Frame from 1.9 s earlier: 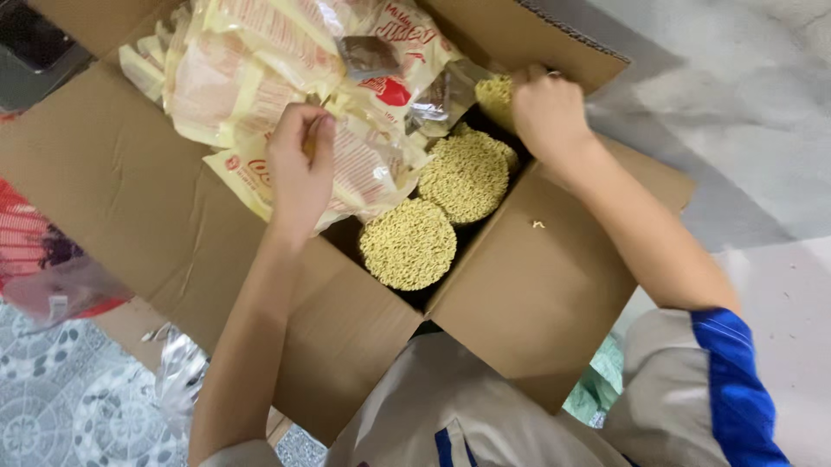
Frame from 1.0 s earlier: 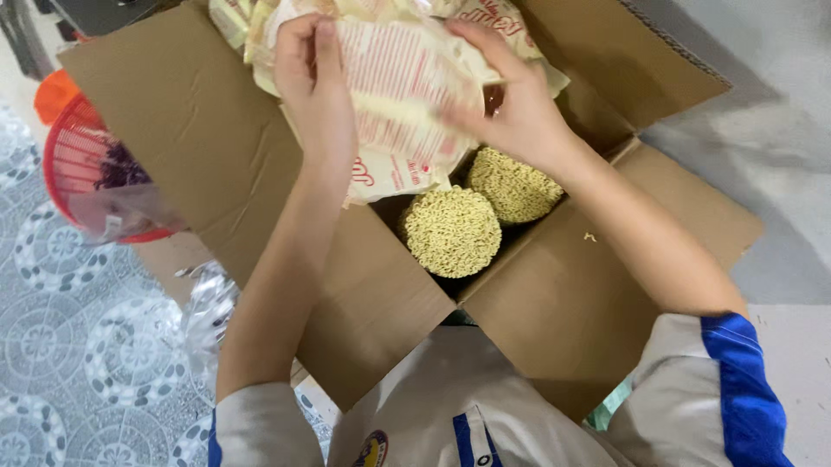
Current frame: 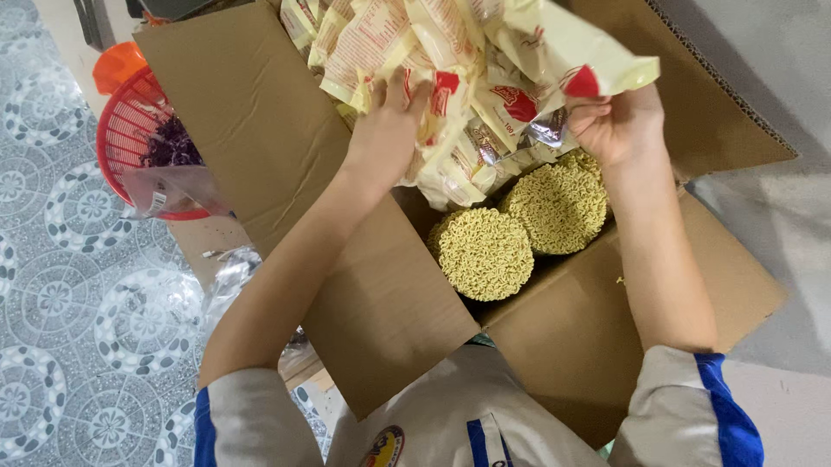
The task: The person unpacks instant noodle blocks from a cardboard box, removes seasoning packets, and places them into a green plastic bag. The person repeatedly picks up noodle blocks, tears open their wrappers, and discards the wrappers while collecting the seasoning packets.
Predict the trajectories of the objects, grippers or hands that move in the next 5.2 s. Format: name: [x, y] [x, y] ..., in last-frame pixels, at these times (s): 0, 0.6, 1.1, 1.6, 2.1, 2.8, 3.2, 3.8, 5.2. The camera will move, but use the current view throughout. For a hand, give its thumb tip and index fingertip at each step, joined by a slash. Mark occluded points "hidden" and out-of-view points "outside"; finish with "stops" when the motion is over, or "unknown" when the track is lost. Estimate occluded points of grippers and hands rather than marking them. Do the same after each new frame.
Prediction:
yellow noodle wrapper with red print: [565, 52] [514, 16] outside outside [499, 90] stops
yellow noodle wrapper with red logo: [422, 101] [442, 52] [431, 45] [420, 37] [410, 36] [394, 101] stops
yellow noodle packet wrapper: [451, 179] [451, 179] [451, 179] [451, 179] [445, 167] [461, 179] [459, 185] [445, 197] [425, 192]
left hand: [399, 124]/[423, 79] [446, 45]/[430, 18] [439, 47]/[436, 21] [440, 103]/[468, 43] [441, 84]/[466, 30] [461, 167]/[470, 146] [457, 176]/[457, 169] [460, 198]/[456, 190] [384, 170]/[384, 168]
right hand: [616, 53]/[574, 54] [561, 23]/[551, 22] [474, 46]/[497, 41] [485, 61]/[505, 9] [464, 198]/[477, 191] [486, 156]/[485, 149] [486, 177]/[488, 170] [477, 190]/[480, 185] [440, 181]/[437, 175]

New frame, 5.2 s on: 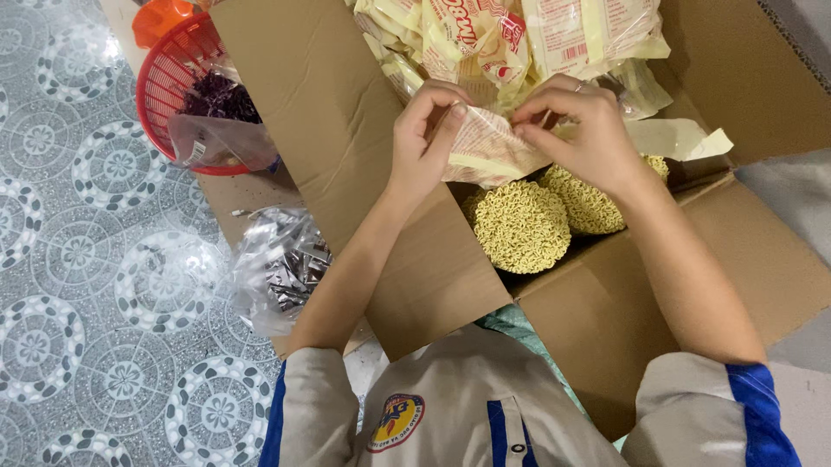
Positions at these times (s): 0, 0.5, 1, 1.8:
round yellow noodle block: hidden [501, 127] [513, 138] [611, 44]
yellow noodle packet wrapper: [491, 145] [486, 147] [483, 149] [470, 95]
left hand: [462, 109]/[462, 108] [466, 121]/[467, 120] [487, 147]/[482, 118] [444, 116]/[423, 84]
right hand: [519, 126]/[516, 120] [516, 150]/[521, 120] [520, 157]/[514, 130] [678, 23]/[683, 11]

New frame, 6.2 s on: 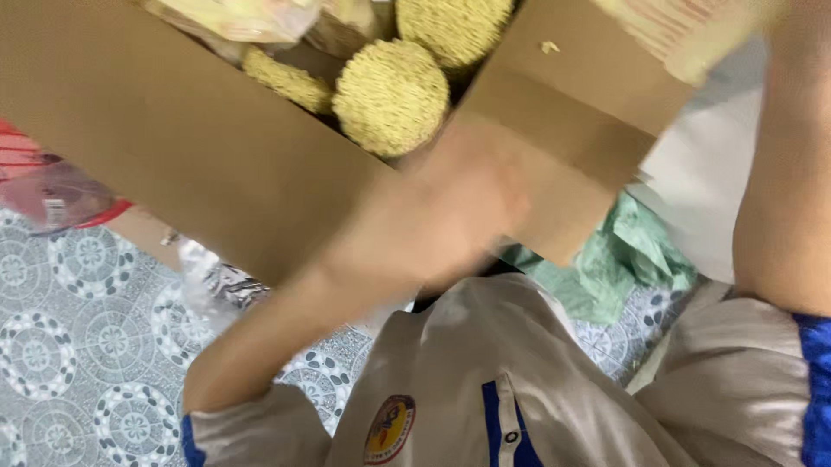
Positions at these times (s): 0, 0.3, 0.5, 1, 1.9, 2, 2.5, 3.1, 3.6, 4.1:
yellow noodle packet wrapper: hidden hidden [758, 201] [643, 187] [540, 230] [521, 219] [528, 252] hidden hidden hidden
green woven plastic sack: [610, 259] [610, 259] [601, 244] [574, 241] [579, 226] [577, 226] [553, 237] [573, 283] stops
left hand: [458, 207]/[472, 183] [519, 276]/[516, 274] [475, 216]/[493, 206] [502, 249]/[495, 230] [523, 272]/[526, 272] [527, 285]/[531, 284] [442, 294]/[443, 287] [494, 197]/[477, 150] [424, 99]/[374, 38] [420, 100]/[381, 49]

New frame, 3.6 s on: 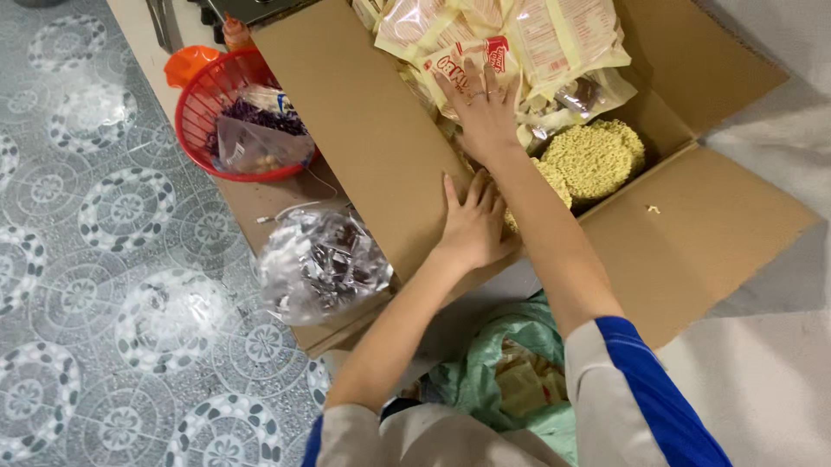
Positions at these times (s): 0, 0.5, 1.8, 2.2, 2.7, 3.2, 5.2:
yellow noodle wrapper with red print: [566, 39] [566, 39] [566, 39] [566, 39] [566, 39] [582, 25] [724, 298]
yellow noodle wrapper with red logo: [473, 73] [549, 121] [536, 405] hidden hidden hidden hidden
green woven plastic sack: [513, 376] [513, 376] [551, 399] [546, 385] stops
left hand: [522, 241]/[502, 185] [522, 241]/[506, 194] [492, 466]/[497, 460] [581, 317]/[575, 310] [481, 116]/[451, 73] [473, 126]/[444, 90] [671, 308]/[668, 275]
right hand: [466, 122]/[444, 66] [603, 159]/[577, 126] [544, 430]/[530, 411] [647, 451]/[605, 409] [540, 138]/[543, 124] [562, 100]/[571, 63] unknown

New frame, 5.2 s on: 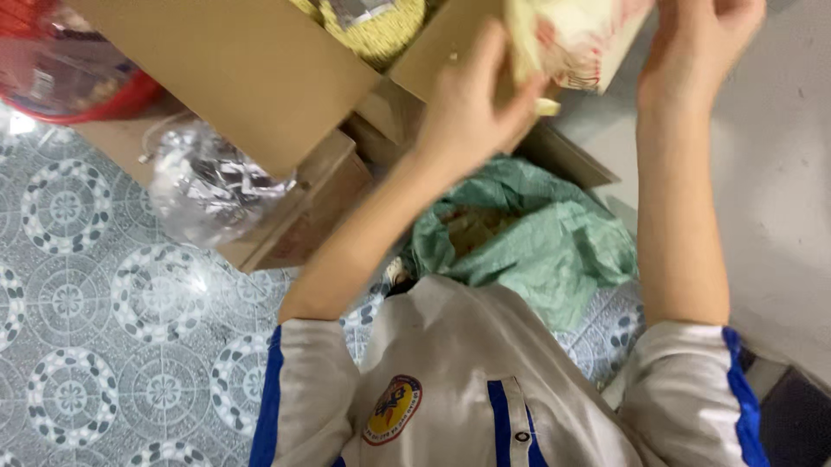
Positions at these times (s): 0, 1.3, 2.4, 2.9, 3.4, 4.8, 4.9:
green woven plastic sack: [526, 240] [511, 227] [398, 193] stops
silver seasoning sachet: [361, 10] hidden outside outside outside [126, 148] [131, 142]
left hand: [536, 81]/[523, 41] [487, 235]/[494, 220] [219, 159]/[155, 144] [299, 74]/[267, 21] [293, 69]/[281, 41] [183, 131]/[175, 129] [193, 125]/[183, 126]

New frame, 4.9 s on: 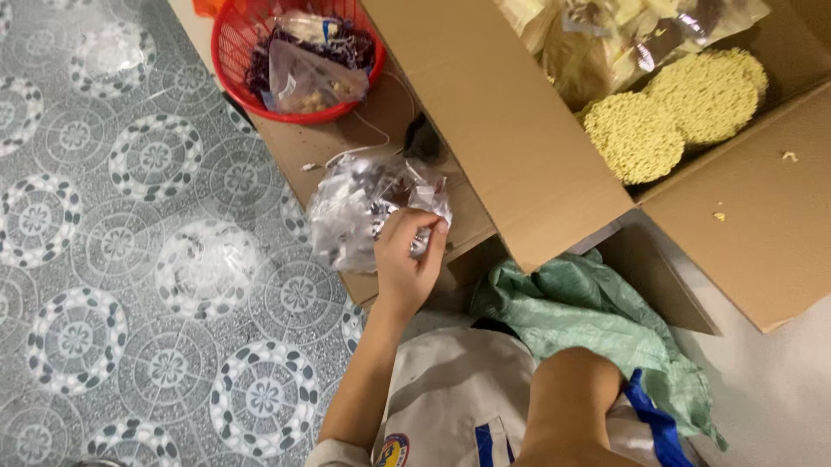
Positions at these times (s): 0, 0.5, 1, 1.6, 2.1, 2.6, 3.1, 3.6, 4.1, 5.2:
silver seasoning sachet: [584, 18] [584, 18] [573, 13] [566, 70] [398, 225] [378, 209] hidden hidden hidden hidden
silver and brown seasoning sachet: [658, 44] [658, 44] hidden hidden hidden hidden hidden [633, 44] [582, 38] [378, 189]
left hand: [443, 222]/[436, 221] [578, 180]/[574, 143] [560, 100]/[550, 75] [552, 128]/[551, 89] [364, 221]/[342, 206] [357, 206]/[352, 206] [585, 155]/[588, 137] [576, 119]/[570, 110] [574, 122]/[576, 105] [352, 204]/[347, 191]
right hand: outside outside [572, 52]/[558, 42] [584, 60]/[576, 23] [424, 223]/[412, 214] [382, 217]/[370, 210] [631, 81]/[641, 89] [628, 59]/[642, 27] [607, 46]/[611, 34] [386, 199]/[373, 171]

